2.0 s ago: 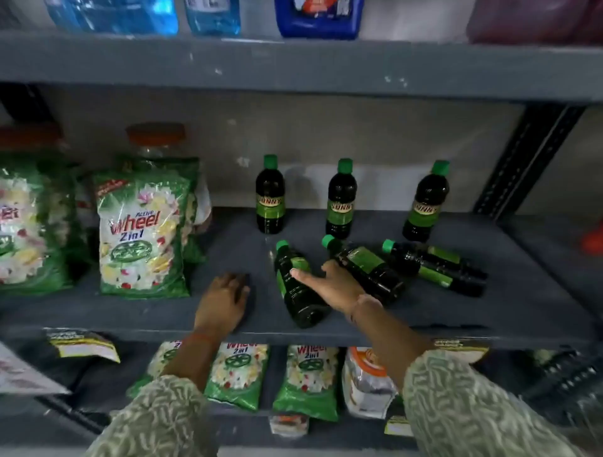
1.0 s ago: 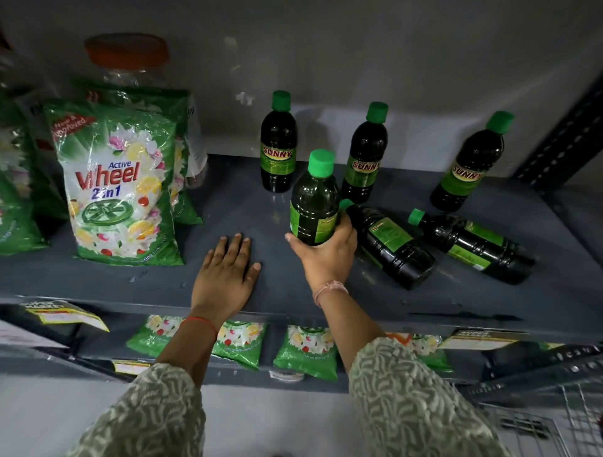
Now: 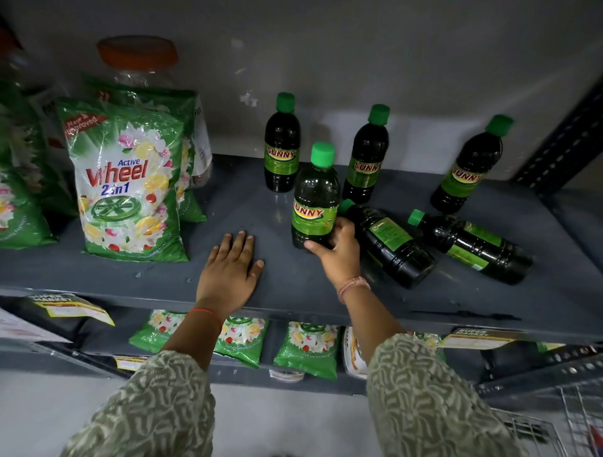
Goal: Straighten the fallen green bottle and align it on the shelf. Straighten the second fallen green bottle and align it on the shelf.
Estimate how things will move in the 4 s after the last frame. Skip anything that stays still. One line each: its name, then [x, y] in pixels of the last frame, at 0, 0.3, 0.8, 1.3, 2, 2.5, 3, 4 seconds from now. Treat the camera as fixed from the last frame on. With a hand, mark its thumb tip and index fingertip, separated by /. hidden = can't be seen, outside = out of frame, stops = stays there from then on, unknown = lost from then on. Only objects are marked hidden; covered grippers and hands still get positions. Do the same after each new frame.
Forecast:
dark bottle with green cap: [315, 202] [317, 201] [324, 230] [326, 254] stops
dark bottle with green cap: [390, 244] [390, 244] [390, 244] [390, 244] [385, 205] [384, 212] [380, 212] [390, 256]
left hand: [259, 261]/[250, 233] [261, 258]/[250, 232] [259, 259]/[249, 233] [259, 257]/[249, 233] [278, 259]/[271, 233] [278, 258]/[271, 232] [279, 258]/[272, 232] [278, 260]/[271, 237]
right hand: [306, 245]/[327, 222] [299, 243]/[326, 209] [309, 276]/[329, 247] [311, 308]/[344, 263] [356, 223]/[403, 212] [363, 244]/[394, 213] [379, 250]/[389, 222] [369, 304]/[390, 277]

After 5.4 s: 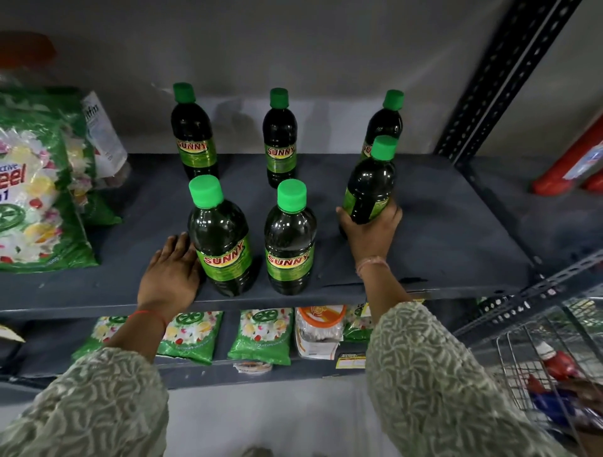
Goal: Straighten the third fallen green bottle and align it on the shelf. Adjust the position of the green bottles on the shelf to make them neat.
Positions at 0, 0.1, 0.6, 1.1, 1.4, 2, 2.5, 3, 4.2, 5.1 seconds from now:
dark bottle with green cap: [220, 241] [220, 241] [220, 241] [220, 241] [220, 241] [220, 241] [220, 241] [220, 241] [182, 242] [148, 245]
dark bottle with green cap: [369, 186] [365, 186] [353, 187] [349, 186] [347, 187] [354, 232] [355, 238] [405, 237] [434, 237] [434, 237]
left hand: [200, 263]/[195, 235] [199, 263]/[195, 235] [199, 262]/[197, 235] [198, 258]/[197, 232] [197, 257]/[196, 232] [200, 257]/[195, 232] [279, 323]/[262, 303] [308, 288]/[281, 273] [219, 286]/[183, 266] [187, 293]/[153, 264]
right hand: [336, 210]/[376, 194] [341, 219]/[378, 193] [342, 228]/[358, 208] [333, 228]/[353, 205] [329, 234]/[371, 196] [329, 278]/[354, 258] [327, 290]/[367, 253] [375, 283]/[402, 266] [283, 291]/[309, 260] [277, 291]/[301, 260]

